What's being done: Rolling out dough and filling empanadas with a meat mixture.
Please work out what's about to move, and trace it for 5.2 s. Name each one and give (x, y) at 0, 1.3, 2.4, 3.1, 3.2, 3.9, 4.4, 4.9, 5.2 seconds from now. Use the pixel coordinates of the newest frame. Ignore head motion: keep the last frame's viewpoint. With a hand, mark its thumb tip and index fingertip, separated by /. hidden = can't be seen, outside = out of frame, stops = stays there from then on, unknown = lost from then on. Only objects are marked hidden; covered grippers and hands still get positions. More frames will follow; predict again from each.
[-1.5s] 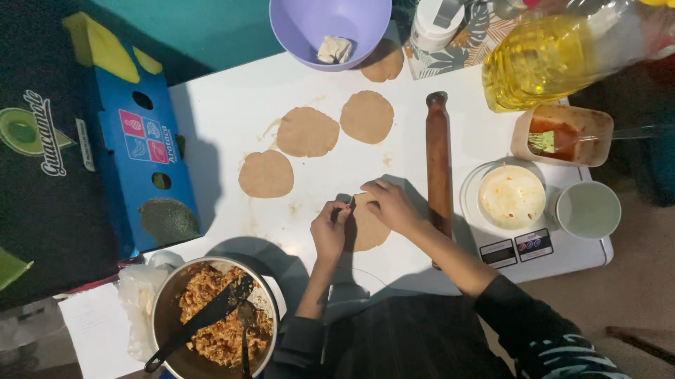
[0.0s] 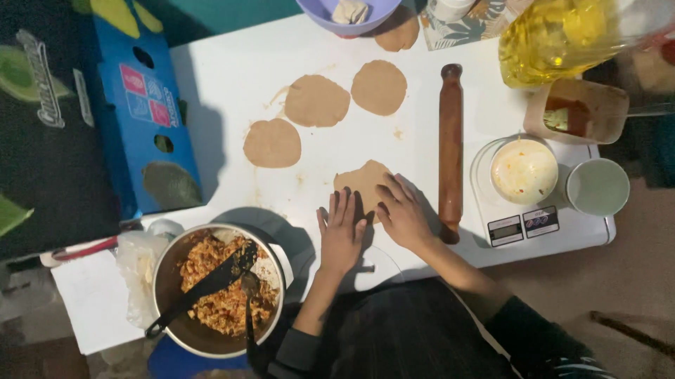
small white bowl: (524, 171) (501, 222) (384, 262) (405, 236) (450, 219) (543, 163) (521, 169) stops
left hand: (363, 222)/(348, 196) (472, 229)/(457, 200) (360, 262)/(358, 243) (382, 235)/(377, 216) (420, 216)/(415, 199) (509, 166)/(485, 158) (404, 243)/(409, 236) (273, 325)/(269, 311) (192, 338)/(181, 336)
right hand: (379, 211)/(381, 182) (510, 235)/(500, 224) (535, 218)/(554, 201) (540, 219)/(551, 202) (545, 220)/(553, 203) (560, 229)/(570, 203) (543, 235)/(547, 212) (492, 236)/(495, 223) (289, 312)/(291, 296)

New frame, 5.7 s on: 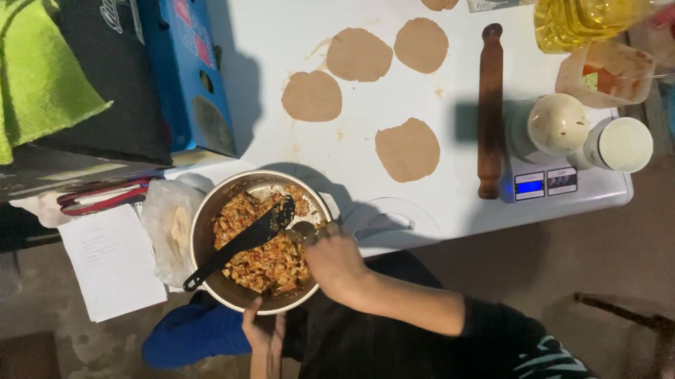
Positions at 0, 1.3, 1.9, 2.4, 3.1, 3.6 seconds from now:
steel pot of meat filling: (262, 242) (439, 212) (416, 212) (418, 208) (423, 202) (440, 203)
metal spoon with black handle: (306, 234) (518, 177) (613, 166) (607, 149) (474, 162) (527, 172)
left hand: (258, 302)/(257, 285) (398, 268)/(384, 244) (369, 263)/(361, 239) (375, 262)/(361, 239) (378, 260)/(368, 244) (394, 255)/(381, 236)
right hand: (323, 264)/(323, 256) (538, 191)/(536, 175) (628, 182)/(633, 170) (617, 172)/(625, 159) (496, 186)/(488, 162) (550, 183)/(547, 170)

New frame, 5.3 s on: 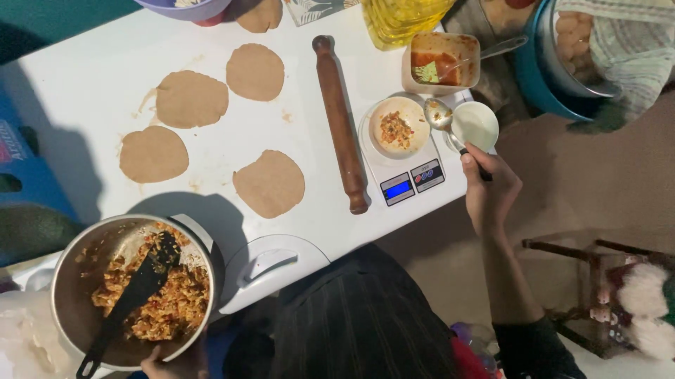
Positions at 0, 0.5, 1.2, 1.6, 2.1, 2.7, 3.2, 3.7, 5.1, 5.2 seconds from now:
small white bowl: (400, 126) (400, 126) (407, 133) (346, 152) (228, 180) (215, 201) (222, 254) (234, 270) (300, 189) (294, 196)
metal spoon with black handle: (455, 137) (441, 155) (429, 148) (372, 164) (288, 195) (275, 226) (288, 201) (282, 199) (382, 186) (383, 189)
left hand: (165, 357)/(152, 343) (181, 324)/(159, 328) (378, 157)/(363, 135) (319, 180)/(304, 152) (242, 209)/(221, 183) (240, 227)/(220, 203) (238, 279)/(222, 263) (247, 300)/(231, 283) (291, 205)/(285, 182) (283, 208)/(279, 185)
right hand: (465, 156)/(469, 144) (455, 171)/(458, 159) (441, 162)/(436, 150) (391, 171)/(379, 157) (307, 200)/(301, 190) (287, 233)/(285, 223) (302, 211)/(300, 200) (310, 217)/(293, 206) (397, 216)/(397, 202) (397, 215)/(396, 201)

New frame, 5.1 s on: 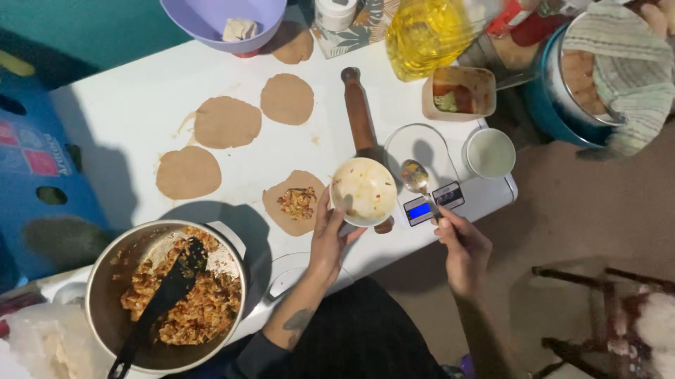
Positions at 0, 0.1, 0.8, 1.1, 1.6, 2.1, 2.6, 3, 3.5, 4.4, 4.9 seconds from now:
small white bowl: (363, 192) (361, 197) (54, 368) (81, 344) (130, 315) (140, 310) (116, 327) (94, 335) (83, 348) (163, 306) (290, 227)
metal spoon with black handle: (426, 195) (426, 197) (238, 265) (235, 285) (212, 294) (242, 263) (229, 280) (224, 277) (222, 299) (204, 283) (338, 216)
left hand: (339, 210)/(330, 189) (332, 212)/(324, 191) outside outside/(58, 358) (113, 343)/(106, 316) (117, 339)/(128, 307) (93, 361)/(96, 331) (72, 372)/(77, 339) outside/(66, 348) (138, 330)/(141, 298) (255, 240)/(260, 216)
right hand: (441, 222)/(440, 210) (441, 222)/(439, 209) (248, 275)/(237, 265) (253, 289)/(234, 281) (228, 288)/(222, 282) (264, 279)/(250, 263) (240, 282)/(228, 279) (233, 279)/(224, 277) (235, 294)/(219, 296) (225, 279)/(218, 274) (353, 217)/(347, 207)

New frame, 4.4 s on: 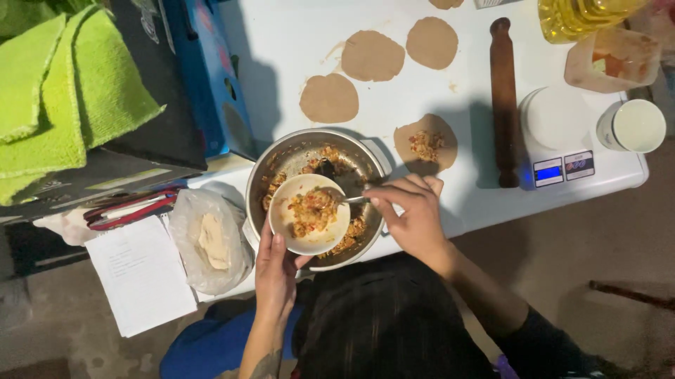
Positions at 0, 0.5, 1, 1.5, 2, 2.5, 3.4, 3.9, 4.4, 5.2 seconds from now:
small white bowl: (309, 215) (449, 160) (574, 114) (580, 110) stops
metal spoon with black handle: (353, 199) (486, 160) (629, 128) (632, 122) (635, 118) (610, 134) (618, 132) (613, 134) (513, 129) (344, 220)
left hand: (279, 233)/(275, 209) (396, 172)/(394, 154) (524, 113)/(525, 106) (509, 110)/(497, 100) (416, 154)/(419, 145) (419, 156)/(424, 150) (418, 157)/(422, 152) (412, 161)/(419, 157) (337, 189)/(344, 178) (243, 261)/(258, 243)
right hand: (375, 199)/(368, 192) (507, 162)/(501, 152) (652, 136)/(651, 126) (657, 132)/(657, 122) (659, 133)/(660, 123) (629, 142)/(634, 132) (635, 145)/(640, 135) (634, 144)/(635, 137) (543, 141)/(534, 132) (357, 248)/(354, 235)

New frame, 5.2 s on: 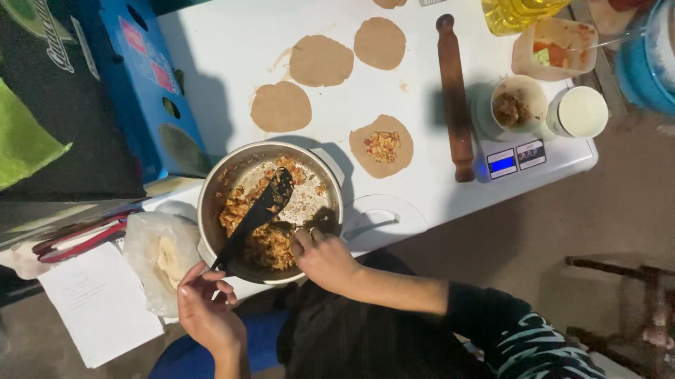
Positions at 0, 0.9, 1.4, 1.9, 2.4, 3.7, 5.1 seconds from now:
metal spoon with black handle: (295, 232) (289, 253) stops
left hand: (182, 289)/(201, 267) (246, 241)/(257, 224) (311, 224)/(318, 211) (311, 221)/(320, 209) (283, 244)/(292, 231) (273, 245)/(286, 234) (304, 242)/(311, 229)
right hand: (307, 260)/(304, 248) (533, 141)/(533, 134) (567, 125)/(569, 124) (576, 126)/(579, 119) (381, 187)/(364, 174) (399, 181)/(393, 162) (380, 200)/(376, 180)

